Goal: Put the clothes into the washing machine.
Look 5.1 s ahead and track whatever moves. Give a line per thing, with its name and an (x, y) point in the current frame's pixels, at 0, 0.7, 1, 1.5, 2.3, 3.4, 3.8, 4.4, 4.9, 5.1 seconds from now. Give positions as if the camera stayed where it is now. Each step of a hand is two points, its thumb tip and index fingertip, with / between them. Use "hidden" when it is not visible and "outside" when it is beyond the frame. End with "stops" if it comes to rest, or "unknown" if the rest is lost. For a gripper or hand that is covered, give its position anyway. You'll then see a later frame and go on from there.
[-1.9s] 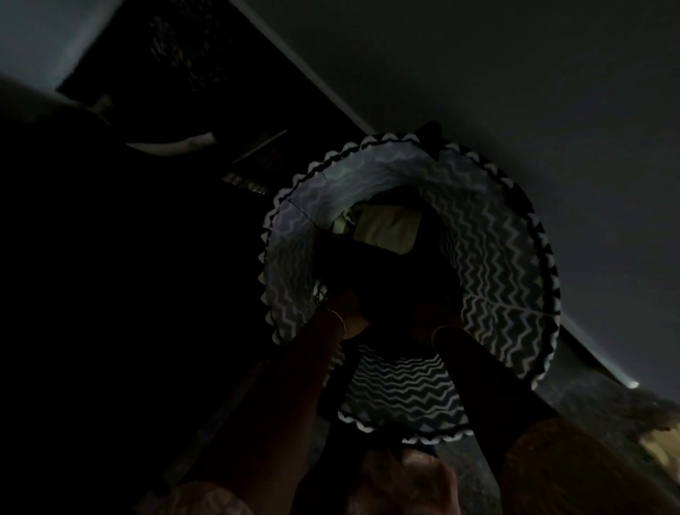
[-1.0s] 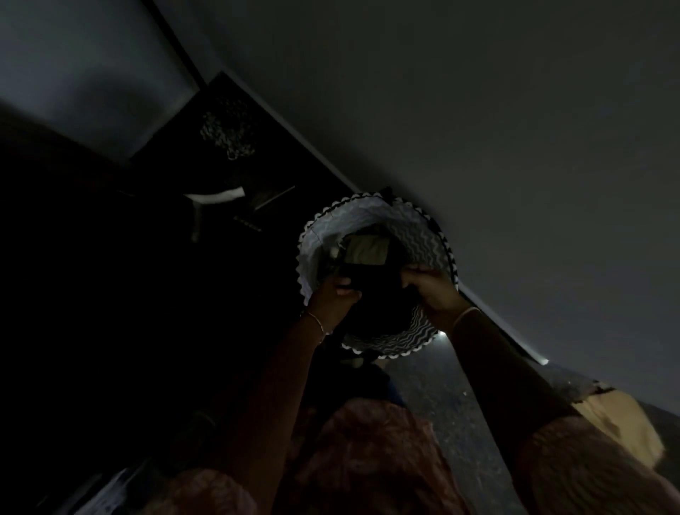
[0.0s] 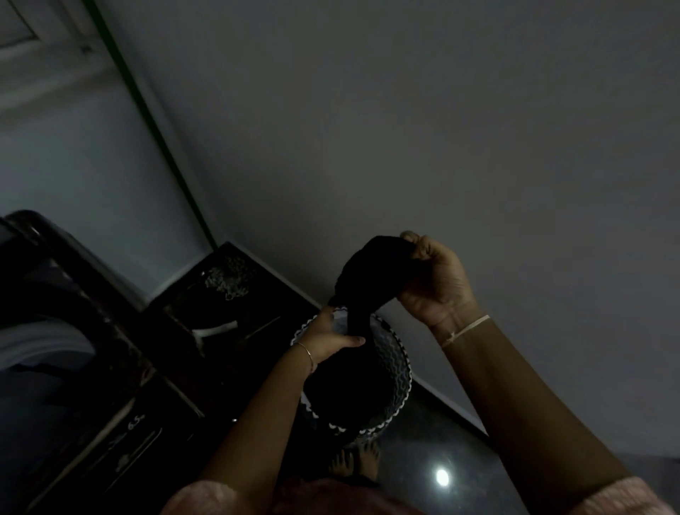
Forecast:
black garment: (367, 292) (354, 220) (354, 224) (367, 296) (299, 246) (178, 193) (131, 169) (180, 201) (175, 204) (165, 198)
left hand: (364, 338)/(348, 310) (359, 315)/(352, 301) (338, 289)/(335, 284) (274, 178)/(281, 196) unknown
right hand: (404, 256)/(406, 246) (437, 123)/(448, 109) (500, 105)/(515, 92) (539, 242)/(562, 268) (286, 296)/(296, 246) (116, 49)/outside (43, 260)/(173, 49) (237, 198)/(188, 101) (191, 126)/(91, 8) (113, 133)/outside

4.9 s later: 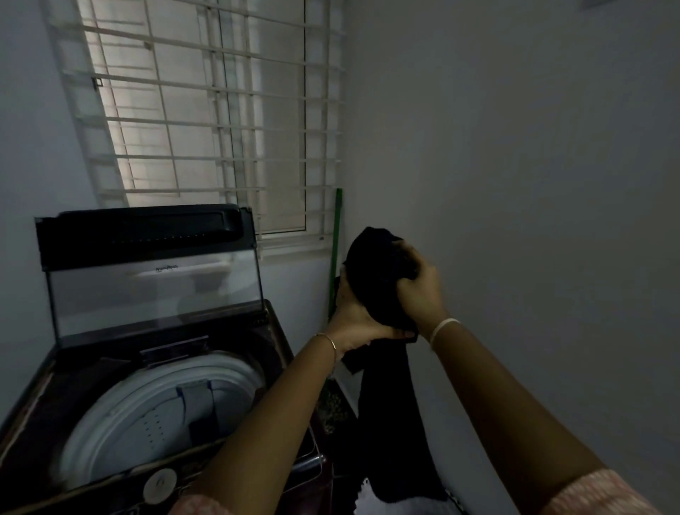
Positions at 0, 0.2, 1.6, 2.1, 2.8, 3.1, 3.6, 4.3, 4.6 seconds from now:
black garment: (380, 303) (380, 299) (378, 311) (385, 304) (383, 332) (374, 343) (287, 374) (169, 350) (153, 380)
left hand: (415, 330)/(368, 270) (400, 308)/(362, 271) (356, 302)/(373, 304) (355, 298)/(377, 302) (352, 315)/(378, 317) (342, 329)/(363, 331) (253, 367)/(276, 368) (147, 360)/(154, 363) (130, 401)/(138, 398)
right hand: (401, 279)/(389, 245) (384, 274)/(368, 241) (427, 304)/(385, 304) (442, 336)/(392, 331) (436, 324)/(391, 315) (427, 337)/(385, 325) (344, 361)/(308, 354) (221, 319)/(196, 331) (179, 354)/(177, 365)

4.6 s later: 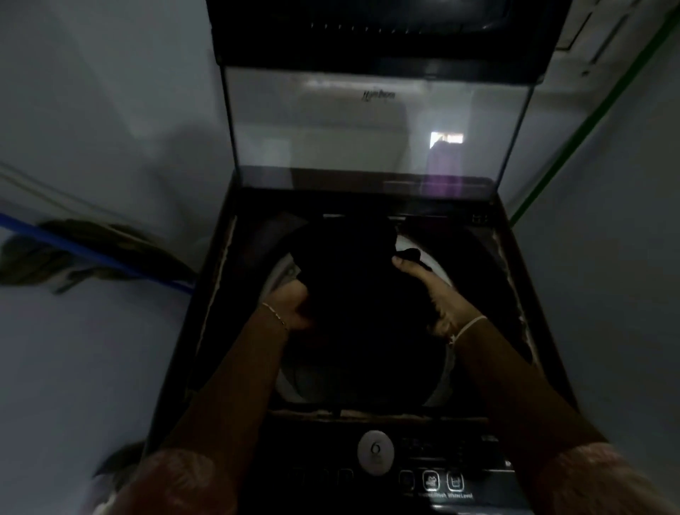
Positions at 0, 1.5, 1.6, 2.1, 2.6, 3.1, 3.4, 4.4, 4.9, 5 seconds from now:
black garment: (359, 292) (387, 364) (387, 364) hidden hidden hidden hidden hidden hidden hidden
left hand: (316, 283)/(328, 289) (344, 286)/(363, 289) (364, 271)/(377, 269) (608, 338)/(633, 341) outside (575, 467)/(587, 475) (531, 466)/(528, 466) (537, 484)/(555, 490) unknown
right hand: (392, 261)/(380, 268) (370, 283)/(357, 288) (402, 272)/(393, 270) outside/(663, 351) outside outside (539, 499)/(537, 502) (534, 512)/(529, 509) unknown

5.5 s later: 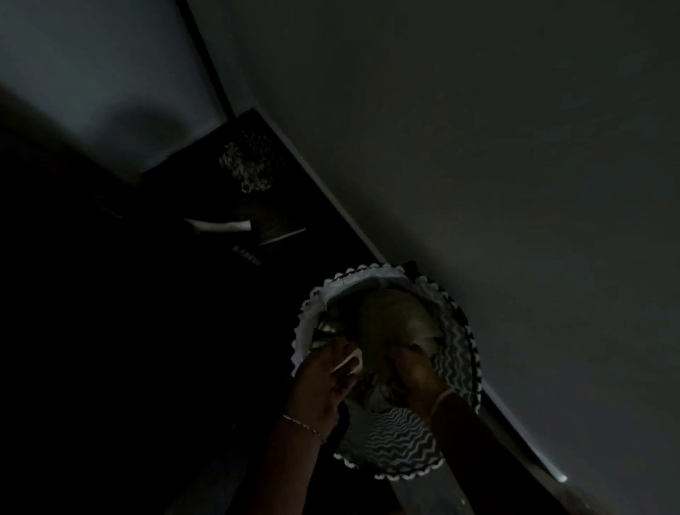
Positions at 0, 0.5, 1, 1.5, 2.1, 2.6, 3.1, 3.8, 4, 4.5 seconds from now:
khaki trousers: (395, 329) (454, 385) (611, 459) hidden hidden hidden hidden hidden hidden hidden
left hand: (336, 350)/(350, 339) (353, 385)/(360, 347) outside/(441, 365) unknown
right hand: (390, 357)/(380, 354) (465, 388)/(451, 405) unknown

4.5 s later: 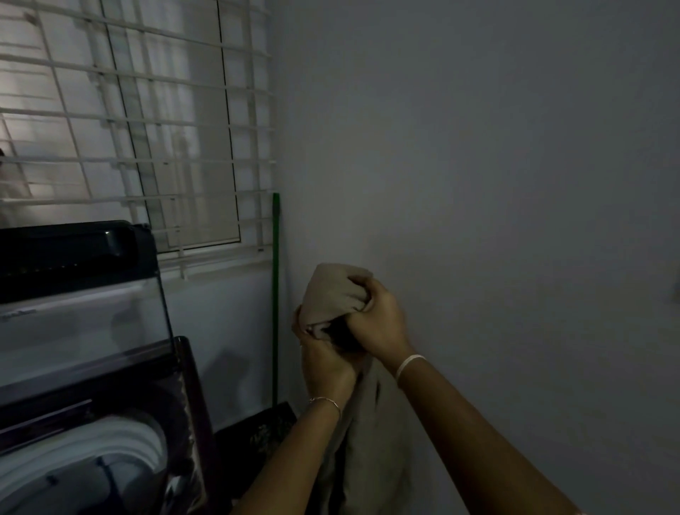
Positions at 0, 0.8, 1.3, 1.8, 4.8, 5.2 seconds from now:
khaki trousers: (345, 324) (341, 363) (340, 352) (355, 360) hidden hidden
left hand: (366, 336)/(327, 315) (335, 319)/(355, 325) (334, 327)/(291, 341) (370, 365)/(307, 311) unknown
right hand: (348, 309)/(346, 279) (353, 331)/(335, 339) (354, 326)/(349, 326) (327, 312)/(351, 308) unknown

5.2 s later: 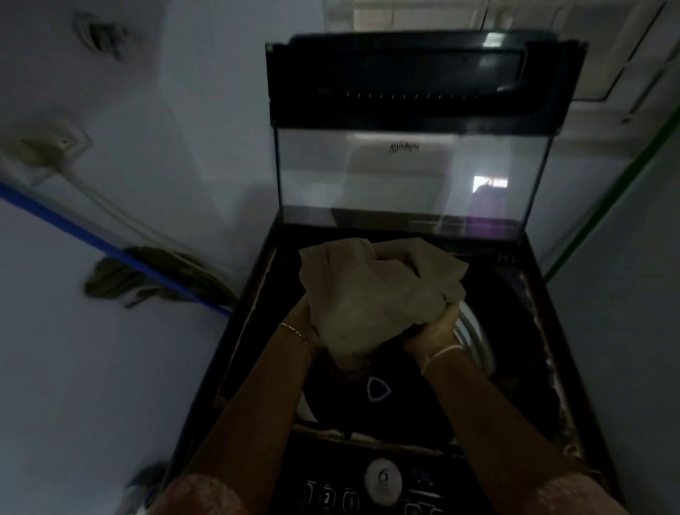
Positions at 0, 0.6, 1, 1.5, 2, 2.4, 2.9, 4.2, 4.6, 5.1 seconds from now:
khaki trousers: hidden (372, 356) (372, 379) hidden hidden hidden hidden hidden hidden hidden

